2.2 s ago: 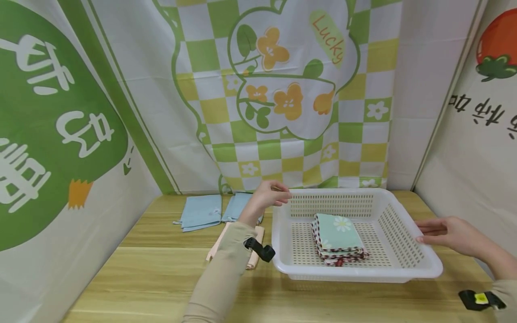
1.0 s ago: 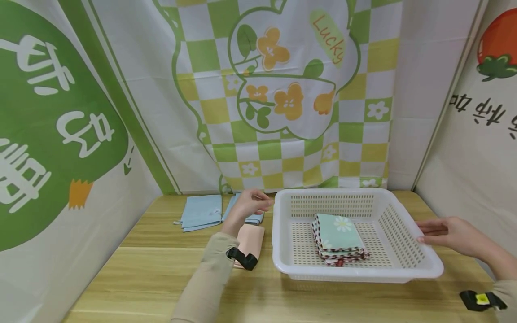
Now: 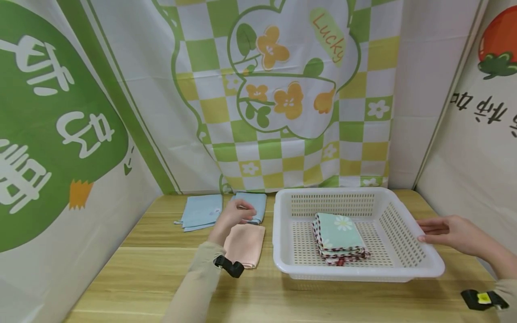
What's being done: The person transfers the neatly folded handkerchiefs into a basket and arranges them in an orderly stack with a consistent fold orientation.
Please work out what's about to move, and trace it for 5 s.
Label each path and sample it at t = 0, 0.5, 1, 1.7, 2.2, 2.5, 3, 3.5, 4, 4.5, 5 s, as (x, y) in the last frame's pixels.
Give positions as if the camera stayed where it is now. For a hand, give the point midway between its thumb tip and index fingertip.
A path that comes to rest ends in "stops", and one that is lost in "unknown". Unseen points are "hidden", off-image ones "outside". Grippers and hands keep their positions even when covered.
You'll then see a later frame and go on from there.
left hand: (249, 208) (239, 213) (231, 217) (221, 222) (219, 226) (220, 227) (220, 228) stops

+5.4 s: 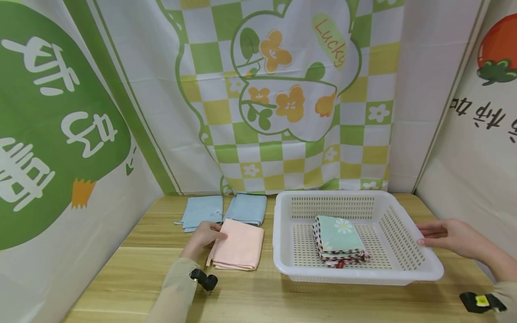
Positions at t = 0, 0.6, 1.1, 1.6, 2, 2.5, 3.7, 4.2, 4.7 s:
folded pink handkerchief: (238, 245) (236, 244) (235, 243) (235, 242) (234, 240) (233, 237) (232, 231) (233, 225) (235, 220)
left hand: (219, 232) (217, 231) (216, 228) (216, 227) (217, 225) (217, 223) (215, 214) (216, 211) (217, 206)

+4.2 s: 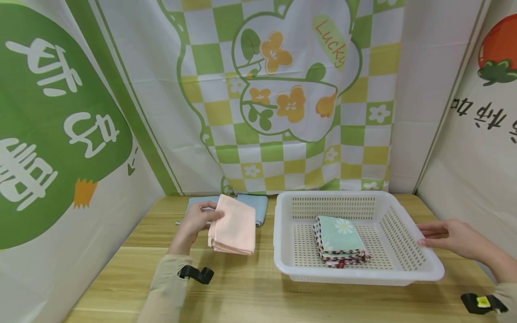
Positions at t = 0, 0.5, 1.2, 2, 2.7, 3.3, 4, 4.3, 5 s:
folded pink handkerchief: (233, 225) (236, 220) (241, 215) (250, 208) (260, 205) (268, 205) (279, 204) (283, 204) (293, 208)
left hand: (217, 211) (218, 206) (223, 200) (230, 192) (240, 189) (250, 190) (259, 189) (264, 190) (275, 192)

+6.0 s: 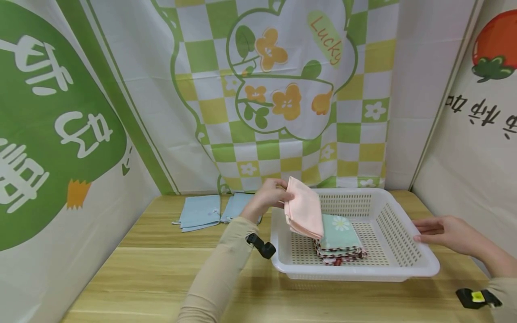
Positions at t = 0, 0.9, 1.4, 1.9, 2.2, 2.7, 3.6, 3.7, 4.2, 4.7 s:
folded pink handkerchief: (305, 209) (316, 212) (322, 214) (329, 216) (333, 216) (338, 218) (345, 222) (345, 223) (343, 226) (340, 227)
left hand: (286, 194) (299, 197) (305, 199) (310, 200) (313, 201) (319, 202) (325, 206) (324, 207) (321, 212) (317, 212)

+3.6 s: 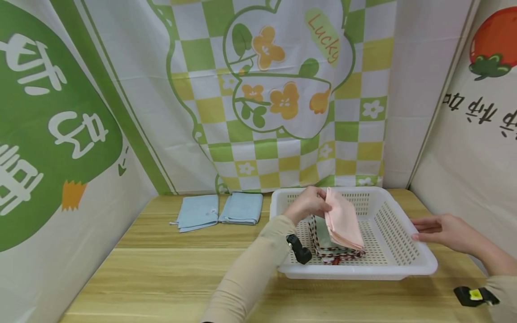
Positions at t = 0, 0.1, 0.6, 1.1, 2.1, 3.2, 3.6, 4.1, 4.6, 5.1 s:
folded pink handkerchief: (343, 221) (343, 222) (341, 225) (339, 227) (336, 229) (332, 231) stops
left hand: (324, 206) (323, 206) (319, 211) (315, 212) (308, 211) (299, 202) (294, 198) (283, 194) (271, 194) (258, 196)

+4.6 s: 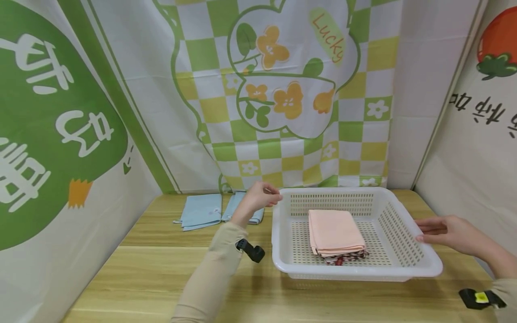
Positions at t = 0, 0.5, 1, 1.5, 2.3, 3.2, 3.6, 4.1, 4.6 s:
left hand: (274, 194) (261, 196) (249, 198) (240, 199) (224, 202) (205, 202) (197, 203) (186, 206) (181, 209)

